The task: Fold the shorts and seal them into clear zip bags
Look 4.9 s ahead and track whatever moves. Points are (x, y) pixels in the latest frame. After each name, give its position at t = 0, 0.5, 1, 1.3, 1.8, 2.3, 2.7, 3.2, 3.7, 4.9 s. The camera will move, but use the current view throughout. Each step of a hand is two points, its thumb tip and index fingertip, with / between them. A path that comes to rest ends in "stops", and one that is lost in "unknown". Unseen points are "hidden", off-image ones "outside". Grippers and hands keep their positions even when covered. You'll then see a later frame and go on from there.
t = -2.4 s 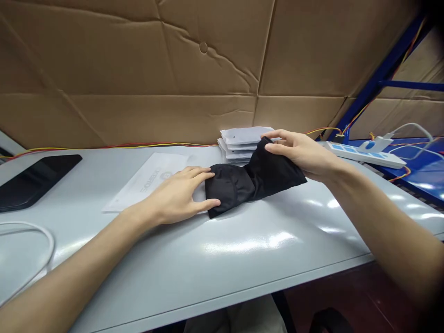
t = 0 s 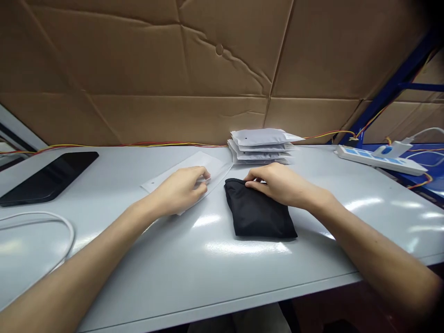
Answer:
black shorts: (259, 211) (264, 219) (243, 219) (238, 219) (227, 213) (224, 205) (218, 196) (219, 189) (215, 188) (212, 184)
frosted zip bag with logo: (189, 180) (196, 181) (201, 185) (203, 185) (204, 184) (205, 181) (205, 181) (207, 176) (208, 177) (206, 180)
left hand: (204, 184)/(211, 183) (214, 184)/(214, 187) (224, 188)/(223, 194) (225, 179)/(223, 185) (225, 176)/(221, 183) (223, 177)/(224, 182) (221, 173)/(222, 176) (221, 197)/(213, 179) (203, 195)/(193, 178) (201, 206)/(203, 204)
right hand: (248, 184)/(248, 189) (250, 190)/(251, 192) (231, 196)/(228, 199) (229, 193)/(228, 201) (220, 210)/(224, 211) (225, 201)/(213, 191) (218, 194)/(210, 193) (236, 192)/(233, 169) (233, 193)/(231, 176) (245, 181)/(231, 174)

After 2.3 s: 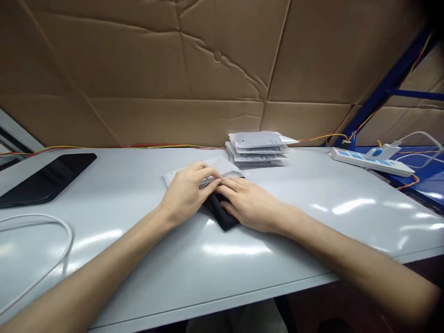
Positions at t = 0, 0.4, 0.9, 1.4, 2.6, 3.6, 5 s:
black shorts: (221, 205) (216, 197) (218, 190) (214, 189) (210, 186) (203, 182) (207, 188)
left hand: (221, 178)/(222, 183) (219, 175)/(220, 178) (218, 198)/(210, 181) (201, 196)/(192, 179) (199, 207)/(201, 205) (198, 198)/(201, 201) (212, 216)/(218, 225)
right hand: (222, 202)/(211, 192) (216, 195)/(208, 194) (233, 193)/(230, 171) (230, 194)/(228, 177) (242, 182)/(229, 176) (229, 187)/(229, 193) (241, 170)/(241, 175)

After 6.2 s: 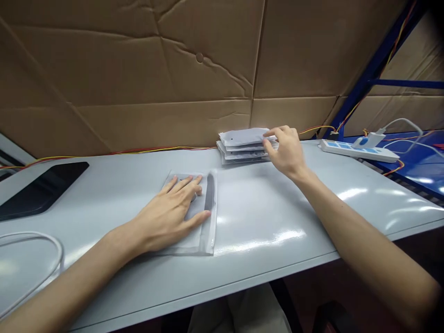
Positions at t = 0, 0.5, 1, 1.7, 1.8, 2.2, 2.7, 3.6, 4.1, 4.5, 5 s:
black shorts: (191, 205) (151, 175) (131, 168) (128, 170) (128, 170) (128, 170) (128, 170) (132, 169) (140, 166) stops
frosted zip bag with logo: (185, 213) (151, 179) (131, 167) (128, 166) (128, 166) (128, 166) (128, 166) (133, 167) (140, 163) stops
frosted zip bag with barcode label: (246, 137) (248, 138) (228, 160) (207, 210) (200, 218) (204, 217) (208, 216) (204, 209) (204, 209) (205, 209) (202, 203)
navy blue shorts: hidden hidden (229, 157) (208, 201) (205, 207) (207, 206) (210, 205) (206, 201) (206, 201) (206, 201) (206, 195)
left hand: (210, 214)/(204, 196) (165, 175)/(153, 169) (151, 159)/(133, 158) (200, 192)/(213, 178) (201, 198)/(216, 184) (227, 214)/(228, 186) (229, 207)/(226, 188) (185, 163)/(170, 156) (216, 187)/(211, 170) (229, 218)/(228, 182) (220, 196)/(216, 178)
right hand: (266, 141)/(263, 139) (275, 145)/(272, 137) (234, 172)/(233, 176) (230, 172)/(233, 174) (232, 173)/(234, 175) (233, 171)/(236, 179) (233, 173)/(237, 179) (234, 172)/(238, 179) (232, 171)/(235, 179) (233, 170)/(237, 179) (228, 191)/(239, 200)

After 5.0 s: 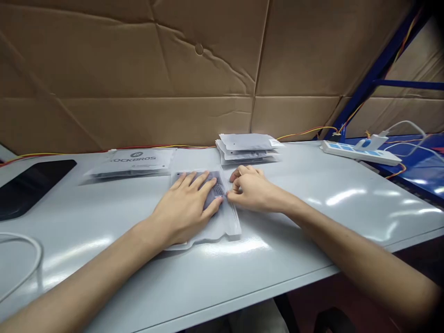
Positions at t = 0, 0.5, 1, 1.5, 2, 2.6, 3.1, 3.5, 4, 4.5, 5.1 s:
frosted zip bag with barcode label: (200, 206) (194, 206) (200, 213) (201, 213) (200, 211) (180, 213) (172, 212) (162, 215) (157, 220) stops
navy blue shorts: (204, 198) (199, 196) (204, 202) (207, 203) (232, 191) (251, 189) (248, 190) (247, 191) (235, 198) (243, 193) (245, 192)
left hand: (220, 199)/(215, 180) (214, 193)/(208, 176) (221, 197)/(217, 181) (226, 201)/(220, 177) (221, 199)/(214, 176) (204, 202)/(206, 178) (196, 200)/(204, 192) (199, 197)/(197, 193) (211, 199)/(214, 186) (212, 194)/(211, 196) (227, 204)/(224, 189)
right hand: (229, 194)/(240, 204) (237, 217)/(248, 221) (229, 188)/(232, 189) (222, 196)/(230, 200) (242, 183)/(251, 189) (244, 167)/(256, 175) (247, 183)/(254, 185) (247, 186)/(253, 187) (237, 184)/(248, 185) (286, 163)/(286, 164) (263, 183)/(261, 179)

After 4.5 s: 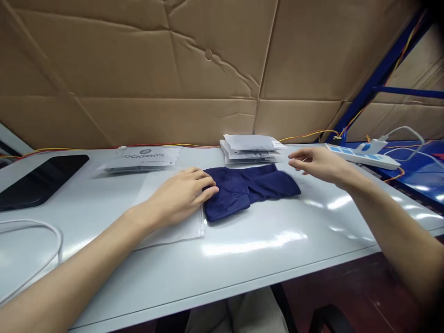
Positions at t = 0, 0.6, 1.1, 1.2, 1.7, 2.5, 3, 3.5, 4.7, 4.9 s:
navy blue shorts: (246, 189) (246, 187) (243, 187) (230, 185) (231, 188) (235, 194) (237, 196) (235, 198) (234, 224) (234, 221)
left hand: (217, 189)/(216, 191) (232, 198)/(228, 185) (213, 181)/(213, 150) (184, 186)/(170, 151) (197, 185)/(194, 175) (187, 198)/(196, 208) (214, 176)/(219, 177) (215, 186)/(215, 184) (218, 188)/(213, 182) (219, 190)/(212, 180)
right hand: (288, 163)/(288, 164) (265, 181)/(263, 178) (265, 179)/(265, 177) (266, 178)/(266, 177) (268, 177)/(267, 178) (284, 179)/(289, 189) (269, 169)/(268, 168) (271, 185)/(271, 181) (271, 173)/(266, 173) (270, 173)/(267, 173)

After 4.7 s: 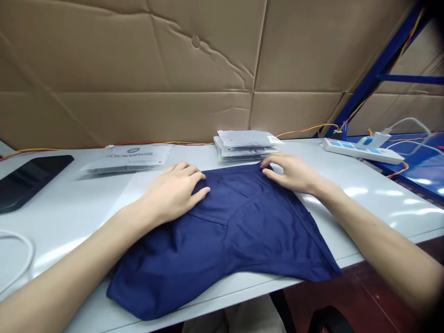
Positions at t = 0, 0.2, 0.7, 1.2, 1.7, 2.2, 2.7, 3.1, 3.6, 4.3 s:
navy blue shorts: (226, 227) (227, 223) (227, 220) (229, 220) (227, 219) (227, 220) (226, 220) (224, 225) (224, 224) (226, 214)
left hand: (209, 189)/(204, 182) (210, 190)/(204, 180) (209, 192)/(206, 177) (209, 191)/(206, 178) (209, 191)/(205, 178) (209, 187)/(205, 179) (206, 179)/(199, 174) (198, 175)/(197, 175) (200, 176)/(196, 175) (204, 184)/(201, 183)
right hand: (266, 171)/(261, 170) (265, 171)/(262, 171) (266, 170)/(263, 170) (266, 170)/(263, 170) (265, 170)/(263, 170) (265, 170)/(262, 169) (269, 166)/(264, 166) (270, 166)/(265, 167) (276, 167)/(275, 170) (269, 172)/(267, 174)

